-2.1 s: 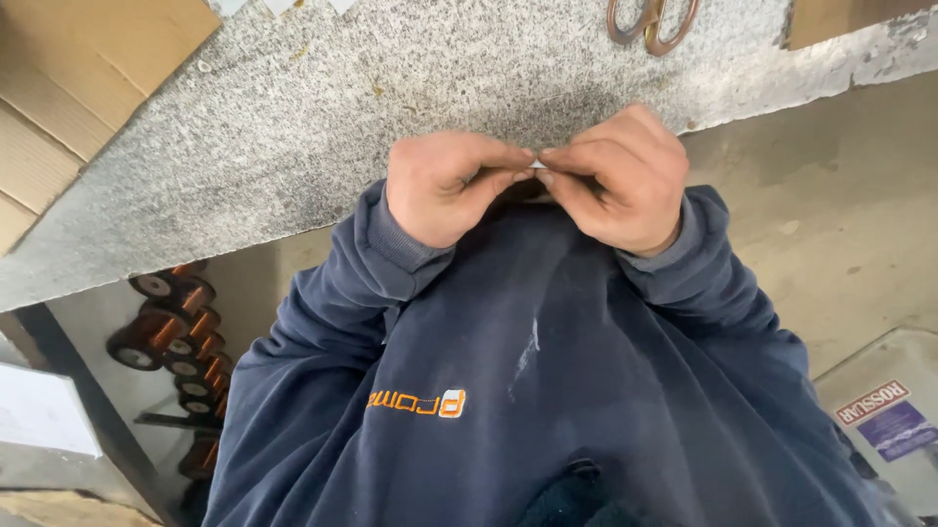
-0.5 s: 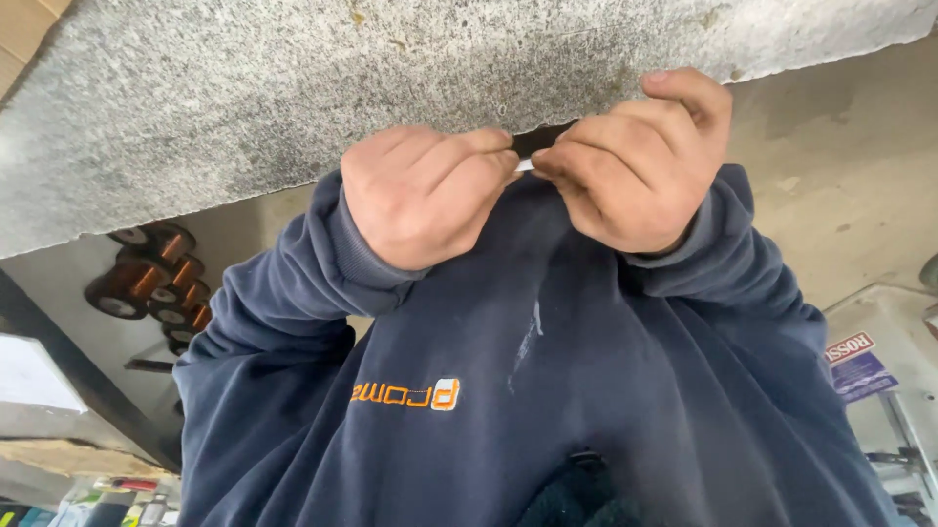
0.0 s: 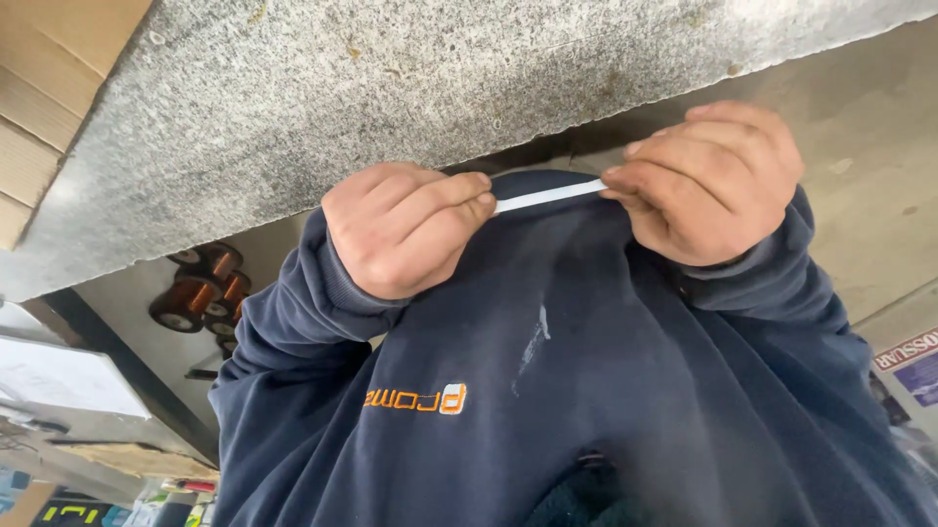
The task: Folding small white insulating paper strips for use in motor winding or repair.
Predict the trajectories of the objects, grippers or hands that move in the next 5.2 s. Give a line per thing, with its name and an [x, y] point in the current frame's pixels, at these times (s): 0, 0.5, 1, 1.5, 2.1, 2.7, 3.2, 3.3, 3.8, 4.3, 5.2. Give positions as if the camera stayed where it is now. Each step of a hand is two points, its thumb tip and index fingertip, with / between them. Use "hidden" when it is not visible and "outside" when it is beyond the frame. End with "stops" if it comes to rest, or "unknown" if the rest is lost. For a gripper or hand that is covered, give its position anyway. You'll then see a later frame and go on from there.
white insulating paper strip: [548, 195] [541, 158] [589, 152] [531, 151] [534, 157] [535, 157] [521, 175] [526, 181] [532, 183] [518, 170] [519, 176]
left hand: [480, 205]/[483, 198] [476, 177]/[463, 162] [528, 216]/[499, 179] [513, 172]/[518, 138] [518, 171]/[521, 142] [515, 164]/[516, 151] [480, 185]/[487, 175] [477, 187]/[480, 177] [476, 191]/[462, 182] [498, 187]/[478, 168] [490, 187]/[492, 173]
right hand: [604, 168]/[621, 168] [597, 154]/[620, 126] [580, 174]/[568, 154] [537, 155]/[554, 124] [536, 162]/[552, 137] [545, 152]/[554, 142] [555, 175]/[566, 163] [563, 177]/[574, 166] [571, 187]/[615, 175] [535, 186]/[560, 148] [522, 184]/[543, 160]

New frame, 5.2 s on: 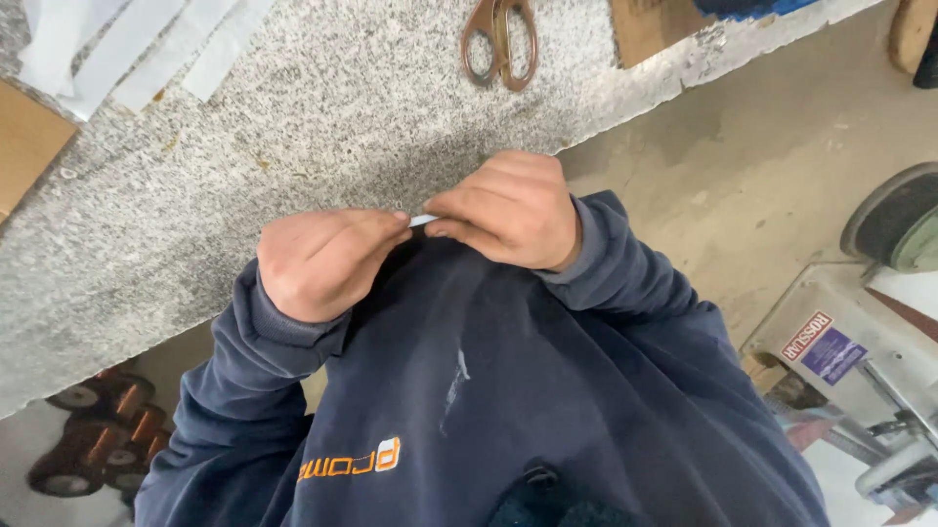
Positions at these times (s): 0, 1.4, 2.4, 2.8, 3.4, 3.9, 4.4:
white insulating paper strip: [174, 50] [351, 207] [398, 203] [402, 194] [393, 209] [388, 195] [429, 238]
left hand: [401, 233]/[399, 220] [331, 203]/[312, 189] [400, 214]/[394, 185] [398, 201]/[392, 179] [389, 220]/[384, 210] [395, 204]/[377, 185] [410, 238]/[406, 236]
right hand: [427, 228]/[438, 206] [391, 218]/[374, 191] [420, 202]/[416, 179] [424, 193]/[420, 176] [419, 214]/[420, 193] [415, 195]/[415, 179] [464, 247]/[460, 237]

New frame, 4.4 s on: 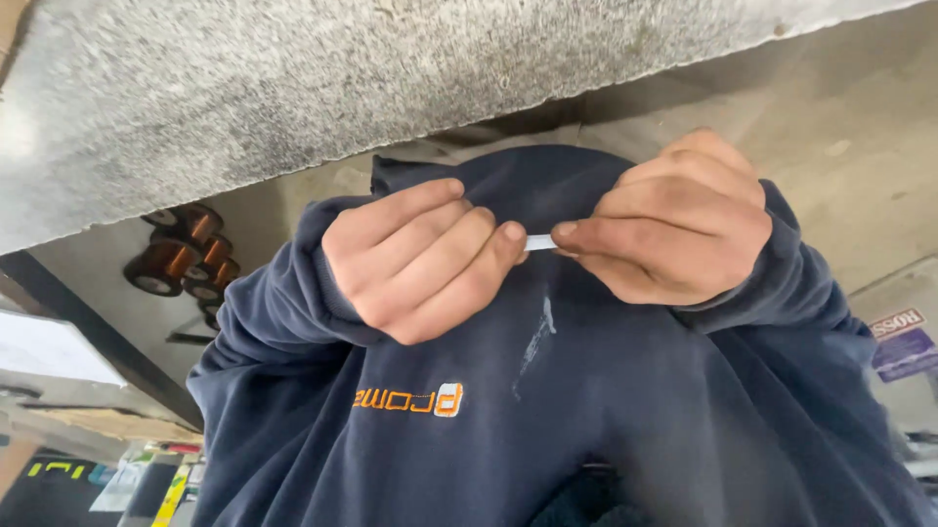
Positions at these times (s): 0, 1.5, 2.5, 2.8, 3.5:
white insulating paper strip: [539, 242] [559, 229] [599, 174] [589, 174] [580, 209]
left hand: [507, 217]/[503, 216] [510, 217]/[518, 194] [580, 197]/[592, 162] [576, 185]/[585, 152] [569, 213]/[559, 190]
right hand: [569, 231]/[572, 227] [598, 228]/[608, 209] [597, 185]/[620, 153] [591, 181]/[605, 159] [587, 216]/[603, 198]

